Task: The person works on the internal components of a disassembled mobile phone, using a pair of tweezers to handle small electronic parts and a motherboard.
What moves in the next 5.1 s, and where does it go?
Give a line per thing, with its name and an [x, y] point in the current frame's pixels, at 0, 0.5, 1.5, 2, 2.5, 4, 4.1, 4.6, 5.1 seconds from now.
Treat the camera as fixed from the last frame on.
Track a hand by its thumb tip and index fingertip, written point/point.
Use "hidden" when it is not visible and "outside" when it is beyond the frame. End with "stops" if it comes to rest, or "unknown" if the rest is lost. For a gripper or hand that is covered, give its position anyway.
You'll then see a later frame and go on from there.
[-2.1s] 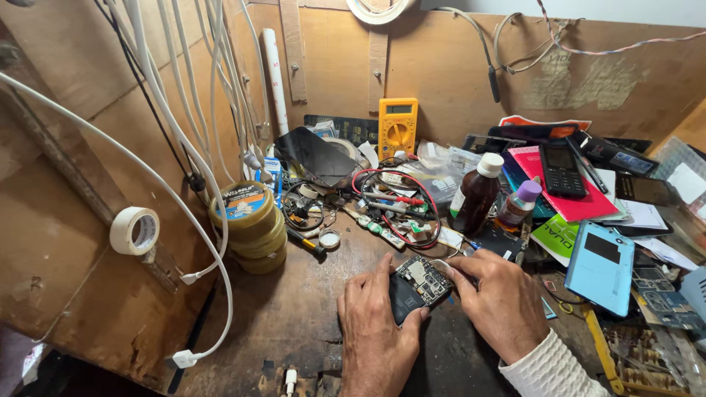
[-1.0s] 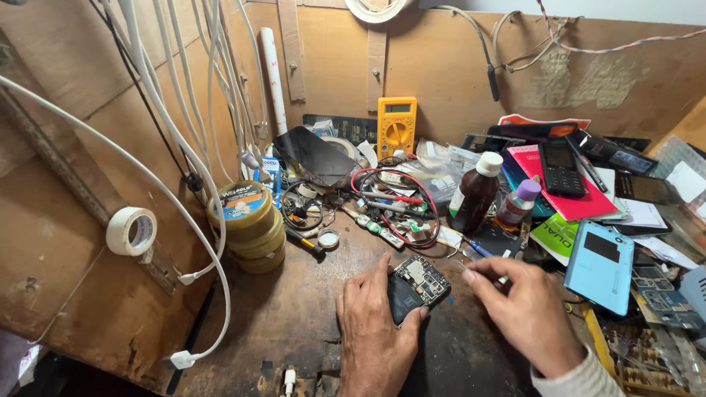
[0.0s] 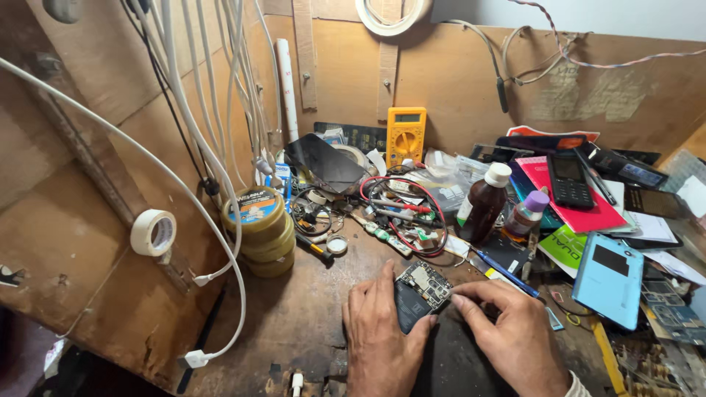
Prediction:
disassembled phone with exposed motherboard: [415, 298] [417, 298] [392, 255] [387, 246] [389, 249] [389, 254] [388, 253] [390, 253] [393, 256]
metal tweezers: [451, 300] [470, 270] [452, 265] [440, 269] [443, 270] [442, 273] [440, 272] [461, 258] [447, 229]
left hand: [431, 322]/[386, 262] [428, 329]/[390, 261] [381, 241]/[376, 227] [376, 232]/[354, 206] [377, 231]/[352, 213] [378, 234]/[362, 213] [375, 233]/[365, 212] [376, 231]/[364, 206] [383, 235]/[370, 214]
right hand: [455, 298]/[457, 288] [468, 278]/[476, 279] [463, 273]/[446, 282] [448, 275]/[444, 275] [451, 279]/[449, 276] [447, 278]/[440, 280] [447, 283]/[441, 283] [470, 253]/[458, 256] [443, 240]/[426, 244]

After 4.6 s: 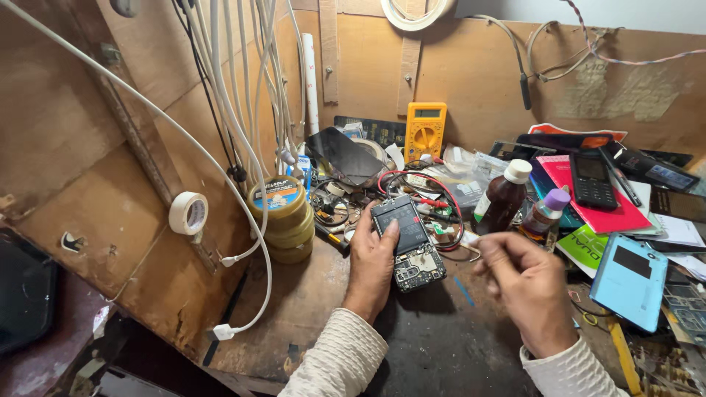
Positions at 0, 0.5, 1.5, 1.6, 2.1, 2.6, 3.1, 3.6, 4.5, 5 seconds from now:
metal tweezers: [478, 251] [465, 222] [465, 227] [461, 237] [458, 272] [460, 275] [456, 279] [451, 283] [454, 279] [448, 278]
left hand: [395, 222]/[384, 198] [401, 226]/[389, 205] [405, 228]/[398, 218] [405, 228]/[399, 223] [403, 228]/[401, 218] [403, 226]/[401, 216] [404, 227]/[408, 216] [408, 228]/[416, 218] [403, 225]/[408, 212] [402, 224]/[409, 213]
right hand: [487, 247]/[475, 250] [461, 232]/[444, 235] [467, 220]/[450, 236] [467, 244]/[453, 254] [462, 271]/[456, 284] [466, 275]/[460, 285] [465, 286]/[460, 279] [466, 284]/[456, 276] [479, 286]/[458, 273] [461, 284]/[448, 279]

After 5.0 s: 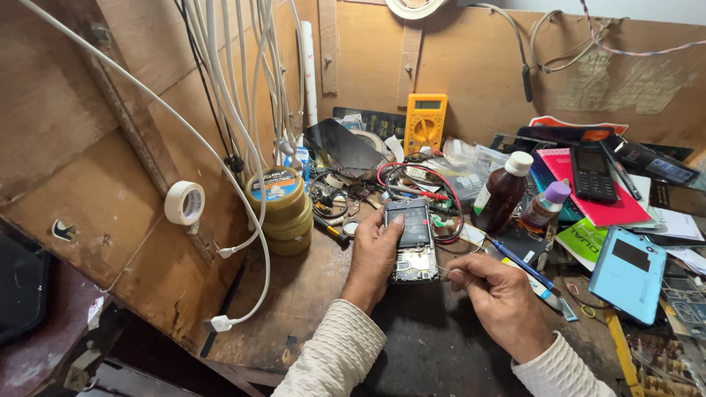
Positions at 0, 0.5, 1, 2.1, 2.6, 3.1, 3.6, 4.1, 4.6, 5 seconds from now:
disassembled phone with exposed motherboard: [411, 239] [408, 240] [411, 234] [430, 269] [428, 264] stops
metal tweezers: [448, 271] [441, 273] [475, 269] [475, 254] [477, 262] stops
left hand: [402, 217]/[409, 206] [397, 218]/[407, 209] [400, 216]/[402, 209] [436, 297]/[419, 240] [438, 290]/[415, 237] stops
right hand: [461, 278]/[448, 272] [447, 272]/[438, 274] [488, 273]/[486, 272] [482, 249]/[467, 257] [483, 269]/[484, 263] [479, 266]/[479, 262] [480, 265]/[478, 257] stops

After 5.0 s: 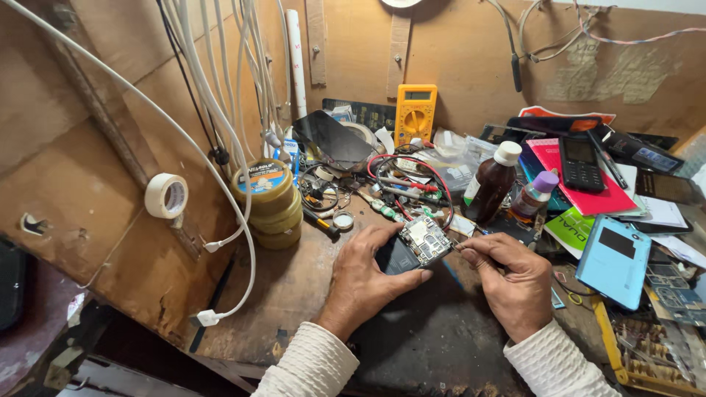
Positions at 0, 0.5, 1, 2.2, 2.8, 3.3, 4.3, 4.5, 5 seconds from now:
disassembled phone with exposed motherboard: [411, 248] [419, 258] [418, 256] [418, 257] [414, 256] [416, 260] [409, 270] [409, 268] [414, 262]
metal tweezers: [461, 250] [469, 242] [459, 240] [457, 234] [453, 233] [466, 242] [520, 277] stops
left hand: [425, 276]/[400, 227] [429, 285]/[409, 230] [427, 287]/[407, 230] [426, 289]/[413, 229] [426, 291]/[416, 228] [425, 288]/[407, 232] [423, 293]/[383, 238] [421, 290]/[380, 232] [426, 292]/[393, 225]
right hand: [466, 254]/[463, 244] [481, 246]/[480, 239] [464, 246]/[463, 239] [470, 247]/[461, 243] [468, 244]/[459, 239] [475, 247]/[477, 240] [441, 256]/[447, 244] [440, 253]/[444, 245] [439, 251]/[442, 238]

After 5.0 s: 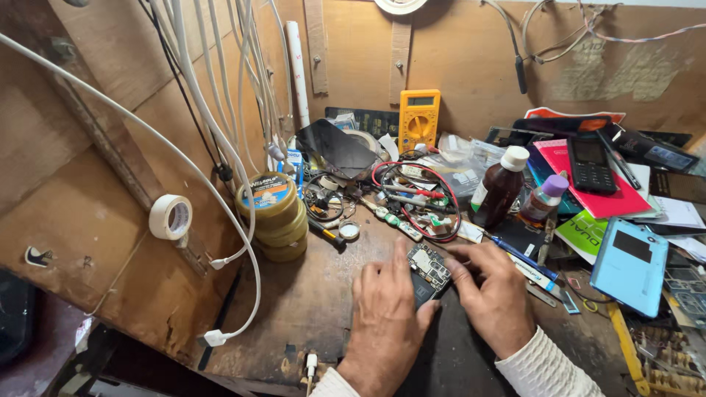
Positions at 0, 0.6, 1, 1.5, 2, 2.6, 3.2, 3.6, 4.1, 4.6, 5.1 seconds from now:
disassembled phone with exposed motherboard: [422, 277] [401, 244] [405, 252] [419, 288] [415, 285] [415, 284] [412, 285] [410, 286] stops
left hand: [436, 308]/[400, 239] [411, 261]/[365, 207] [409, 255]/[379, 231] [425, 314]/[395, 247] [424, 311]/[386, 255] [422, 313]/[385, 252] [421, 312]/[383, 256] [419, 313]/[384, 258] stops
right hand: [448, 264]/[450, 250] [444, 288]/[434, 263] [457, 273]/[449, 248] [466, 267]/[461, 259] [437, 273]/[441, 258] [440, 266]/[442, 263] [444, 267]/[445, 259] [435, 288]/[427, 281] [422, 291]/[415, 266] [431, 286]/[419, 268] [424, 287]/[412, 272]

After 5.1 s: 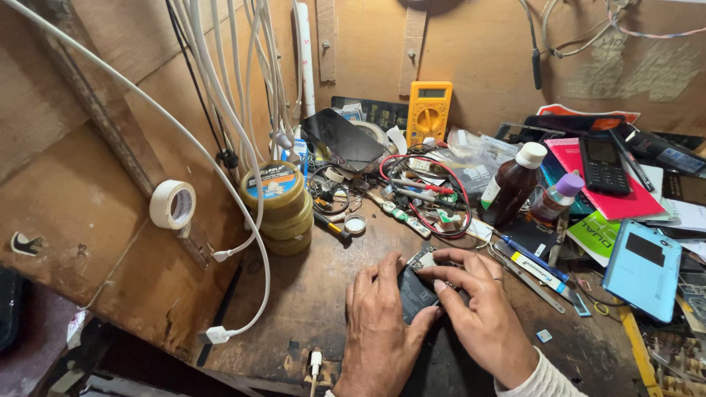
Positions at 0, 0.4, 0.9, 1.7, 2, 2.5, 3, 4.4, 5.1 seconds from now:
disassembled phone with exposed motherboard: [419, 286] [421, 282] [434, 289] [423, 283] [420, 280] stops
left hand: [429, 315]/[395, 252] [424, 318]/[395, 254] [437, 316]/[410, 257] [435, 311]/[394, 246] stops
right hand: [438, 287]/[424, 271] [436, 295]/[433, 274] [482, 279]/[480, 267] [436, 268]/[435, 241] [436, 266]/[430, 242] [435, 268]/[428, 240] [436, 270]/[428, 245] [446, 254]/[445, 251] [444, 259]/[442, 255]

